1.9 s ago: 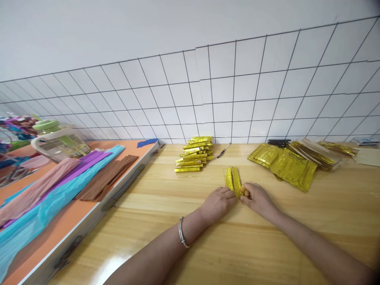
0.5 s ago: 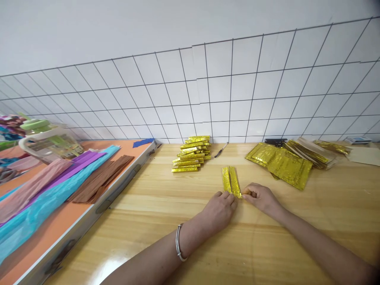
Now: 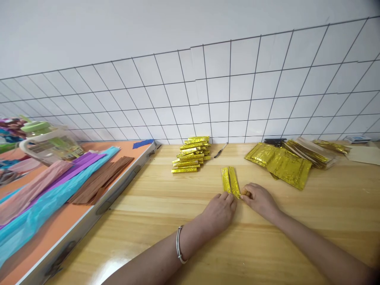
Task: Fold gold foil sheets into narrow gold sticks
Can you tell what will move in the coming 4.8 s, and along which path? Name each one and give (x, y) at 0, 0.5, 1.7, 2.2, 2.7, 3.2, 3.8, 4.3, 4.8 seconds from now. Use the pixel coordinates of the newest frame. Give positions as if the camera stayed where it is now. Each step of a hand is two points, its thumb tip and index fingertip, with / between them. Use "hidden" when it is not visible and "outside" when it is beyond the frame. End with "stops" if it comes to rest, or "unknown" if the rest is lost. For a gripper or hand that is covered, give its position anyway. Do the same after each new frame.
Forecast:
folded gold foil sheet: (230, 183) (230, 182) (245, 190) (242, 198) (242, 213) (242, 202) (242, 203) (242, 201) (237, 197)
left hand: (232, 210)/(235, 205) (232, 215)/(238, 203) (233, 203)/(232, 202) (230, 190)/(231, 191) (229, 202)/(234, 195) (235, 202)/(236, 189) (241, 229)/(238, 188) (240, 227)/(237, 188) (234, 207)/(233, 183)
right hand: (243, 196)/(246, 198) (241, 208)/(234, 198) (245, 215)/(235, 209) (253, 207)/(256, 205) (242, 209)/(235, 190) (243, 204)/(237, 185) (248, 220)/(238, 186) (258, 205)/(246, 191) (255, 212)/(246, 202)

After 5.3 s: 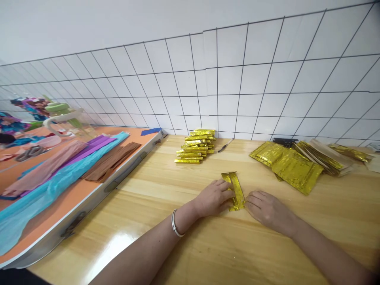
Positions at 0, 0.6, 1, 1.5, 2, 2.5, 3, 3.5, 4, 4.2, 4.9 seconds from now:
folded gold foil sheet: (235, 191) (233, 187) (233, 185) (233, 187) (232, 184) (232, 185) (235, 184) stops
left hand: (234, 204)/(236, 197) (232, 212)/(232, 213) (228, 208)/(230, 208) (230, 209)/(231, 207) (230, 198)/(229, 203) (229, 198)/(227, 202) (229, 195)/(227, 197) (230, 196)/(228, 195) (235, 209)/(235, 209) (232, 214)/(235, 211) (242, 227)/(241, 205)

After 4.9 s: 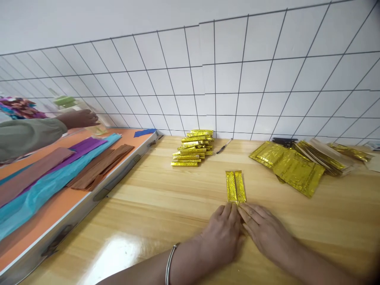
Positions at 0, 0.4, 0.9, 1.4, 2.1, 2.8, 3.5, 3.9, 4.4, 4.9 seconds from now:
folded gold foil sheet: (236, 188) (234, 187) (235, 188) (233, 198) stops
left hand: (246, 237)/(243, 212) (245, 239)/(240, 211) (243, 230)/(237, 215) (241, 231)/(245, 217) (221, 200)/(224, 201) (222, 203)/(229, 192) (223, 206)/(226, 187) (221, 186)/(224, 185) (228, 186)/(224, 187) (218, 190)/(222, 187)
right hand: (249, 223)/(238, 211) (249, 223)/(239, 210) (260, 214)/(250, 203) (255, 218)/(244, 208) (255, 217)/(245, 208) (257, 213)/(248, 202) stops

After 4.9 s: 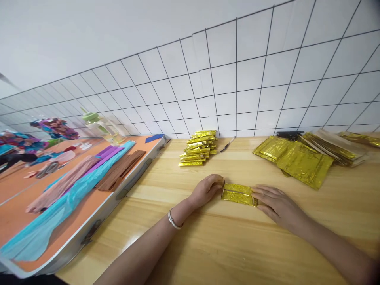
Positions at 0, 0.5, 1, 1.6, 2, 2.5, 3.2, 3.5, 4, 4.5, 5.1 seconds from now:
left hand: (221, 185)/(225, 183) (224, 204)/(231, 191) (223, 198)/(229, 186) (221, 200)/(227, 200) (222, 203)/(224, 206) (223, 200)/(225, 199) (222, 193)/(223, 199) (222, 193)/(221, 196) (222, 193)/(220, 196) (222, 193)/(221, 194) (222, 193)/(222, 192)
right hand: (261, 207)/(252, 195) (260, 206)/(251, 194) (261, 207)/(251, 194) (261, 208)/(255, 198) (261, 208)/(254, 200) (263, 207)/(254, 203) (259, 201)/(260, 206) (259, 199)/(260, 204) (259, 198)/(260, 203) (257, 197)/(260, 201) (258, 199)/(263, 199)

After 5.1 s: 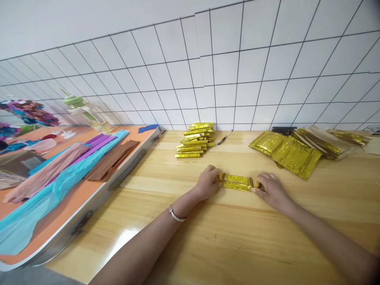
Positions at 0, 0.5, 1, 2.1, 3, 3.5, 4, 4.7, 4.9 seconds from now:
left hand: (220, 183)/(220, 182) (226, 191)/(238, 189) (225, 192)/(237, 189) (223, 188)/(230, 188) (220, 193)/(226, 191) (220, 192)/(226, 192) (221, 195)/(227, 189) (222, 181)/(223, 183) (223, 181)/(222, 181)
right hand: (254, 189)/(258, 189) (254, 188)/(253, 188) (255, 192)/(242, 190) (253, 196)/(247, 193) (257, 196)/(250, 197) (256, 194)/(251, 192) (256, 192)/(251, 191) (254, 183)/(251, 184) (253, 182)/(250, 183)

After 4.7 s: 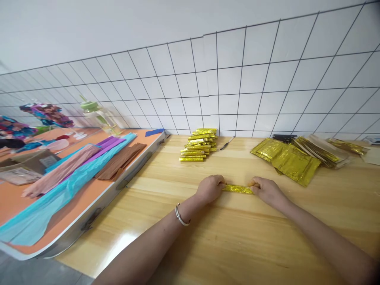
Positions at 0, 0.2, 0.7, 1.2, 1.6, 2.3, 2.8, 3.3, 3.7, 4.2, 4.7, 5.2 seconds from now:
folded gold foil sheet: (238, 189) (239, 188) (237, 187) (238, 190) (238, 190) (238, 189) (237, 188) (238, 191) (240, 190) (242, 187) (244, 185) (247, 187)
left hand: (224, 185)/(224, 186) (224, 184)/(224, 185) (223, 185)/(223, 183) (221, 193)/(224, 195) (222, 195)/(227, 194) (224, 185)/(224, 185) (224, 185)/(224, 186) (224, 188)/(223, 188) (221, 189)/(227, 190) (222, 188)/(228, 187) (229, 184)/(228, 181) (233, 189)/(232, 191)
right hand: (254, 188)/(251, 188) (253, 187)/(250, 188) (252, 186)/(251, 188) (256, 198)/(252, 196) (256, 197)/(251, 194) (253, 187)/(254, 192) (252, 186)/(255, 189) (253, 189)/(254, 190) (257, 192)/(253, 187) (263, 191)/(259, 190) (266, 191)/(261, 189) (264, 190)/(260, 186)

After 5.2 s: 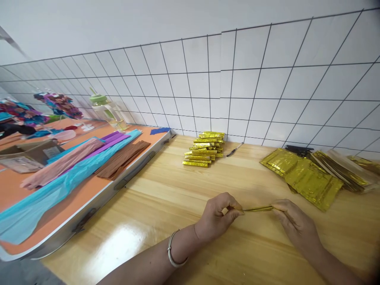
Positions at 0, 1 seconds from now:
folded gold foil sheet: (258, 209) (244, 210)
left hand: (243, 212)/(240, 214) (227, 211)/(226, 213)
right hand: (277, 213)/(273, 208) (268, 224)/(260, 222)

